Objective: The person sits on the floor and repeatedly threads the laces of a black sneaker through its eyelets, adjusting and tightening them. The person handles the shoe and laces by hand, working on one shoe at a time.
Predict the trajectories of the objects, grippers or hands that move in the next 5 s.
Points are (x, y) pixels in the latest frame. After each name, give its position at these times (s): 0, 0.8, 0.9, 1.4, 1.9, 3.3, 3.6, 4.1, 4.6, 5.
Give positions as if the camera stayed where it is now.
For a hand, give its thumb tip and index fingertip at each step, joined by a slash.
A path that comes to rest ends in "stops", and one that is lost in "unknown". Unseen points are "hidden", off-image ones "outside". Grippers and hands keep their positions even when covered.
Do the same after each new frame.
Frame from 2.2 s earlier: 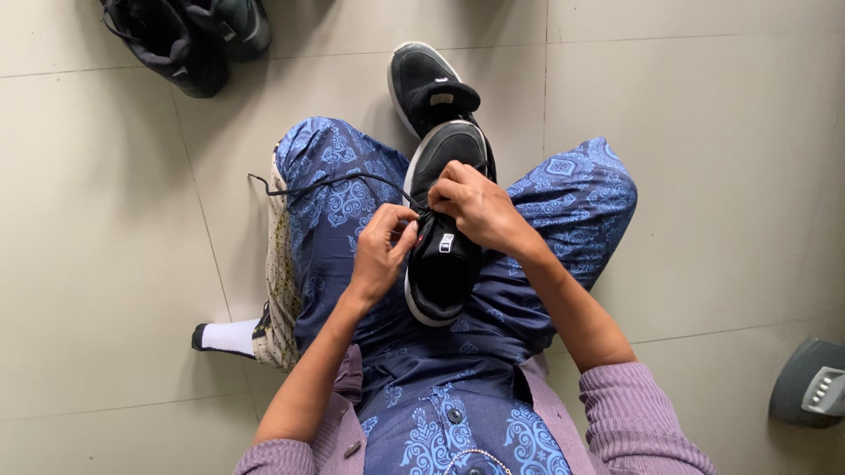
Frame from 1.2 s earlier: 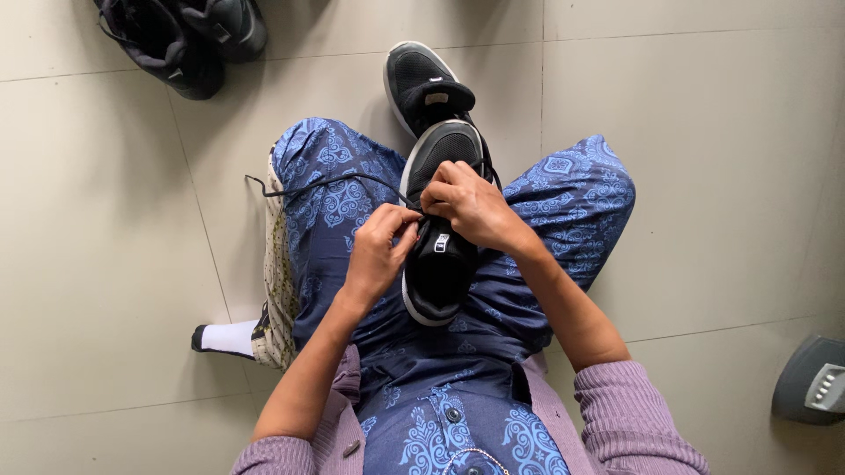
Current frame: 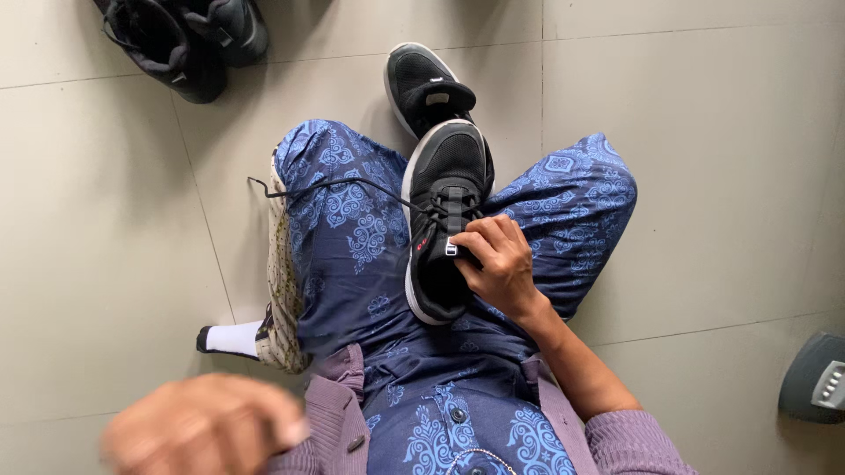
black shoelace: (430, 212) (425, 210) (425, 211) (425, 209) (425, 210) (439, 211) (450, 219) (455, 222) (437, 206) (436, 204)
left hand: (153, 474)/(170, 473) (394, 225)/(398, 213) (400, 228)/(401, 219) (408, 243)/(406, 234) (409, 245)/(406, 235) (429, 251)/(419, 240) (426, 249)/(417, 248) (422, 247)/(414, 243) stops
right hand: (457, 254)/(457, 241) (451, 259)/(441, 249) (449, 260)/(443, 249) (434, 251)/(441, 244) (435, 249)/(437, 241) (474, 246)/(477, 241) (570, 230)/(574, 235) (716, 215)/(706, 221) (437, 246)/(441, 235) (431, 248)/(439, 242)

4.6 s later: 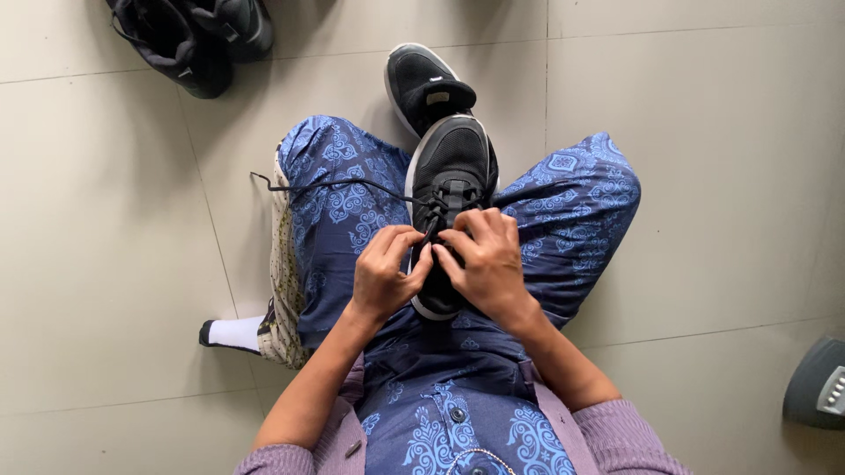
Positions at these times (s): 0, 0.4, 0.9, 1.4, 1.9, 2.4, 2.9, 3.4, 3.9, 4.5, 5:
black shoelace: (440, 206) (439, 204) (440, 210) (437, 213) (444, 215) (451, 223) (465, 218) (475, 218) (475, 222) stops
left hand: (425, 246)/(418, 238) (426, 246)/(420, 240) (420, 242)/(412, 234) (367, 161)/(392, 151) (135, 121)/(213, 105) (209, 170)/(247, 143) (464, 205)/(467, 197) (469, 212)/(471, 208) stops
right hand: (439, 246)/(444, 235) (433, 248)/(441, 242) (450, 271)/(462, 264) (428, 373)/(414, 352) (442, 321)/(442, 299) (514, 234)/(519, 224) (480, 228)/(480, 219) (477, 232)/(475, 220) (480, 230)/(484, 228) (482, 233)/(484, 230) (478, 236)/(480, 230)

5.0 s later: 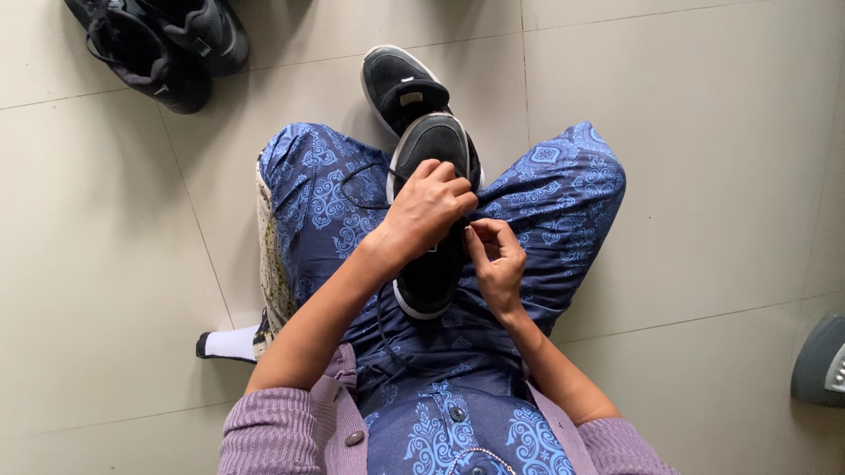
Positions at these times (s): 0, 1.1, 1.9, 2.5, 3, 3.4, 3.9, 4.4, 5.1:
black shoelace: (466, 220) (459, 216) (460, 213) (469, 215) (444, 200) (435, 181) (427, 195) (442, 182) (439, 203)
left hand: (460, 212)/(465, 207) (421, 237)/(442, 176) (426, 237)/(417, 210) (459, 217)/(463, 209) (432, 174)/(428, 169) (452, 206)/(454, 200) (420, 183)/(426, 176) (436, 199)/(445, 178) (419, 212)/(425, 203)
right hand: (469, 231)/(472, 225) (633, 227)/(634, 226) (777, 207)/(763, 212) (478, 226)/(484, 211) (459, 210)/(466, 200) (439, 177)/(444, 170) (433, 174)/(430, 172) (428, 154)/(422, 157) (452, 200)/(453, 188)

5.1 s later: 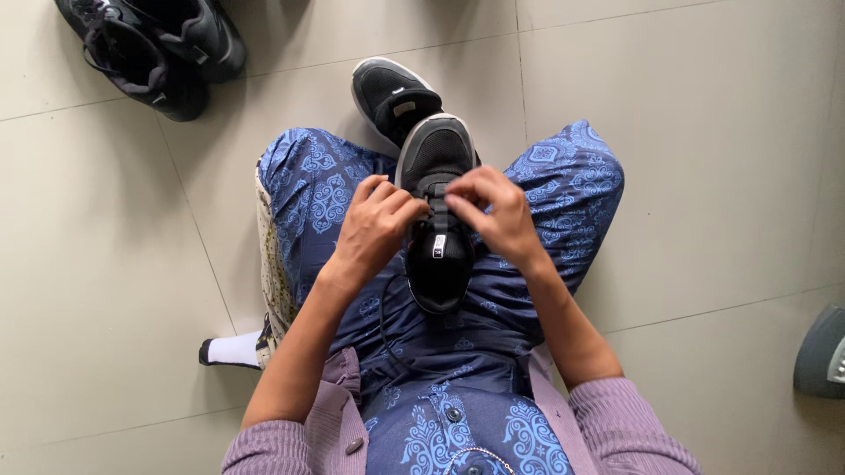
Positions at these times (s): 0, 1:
right hand: (451, 202)/(451, 189) (448, 256)/(455, 234)

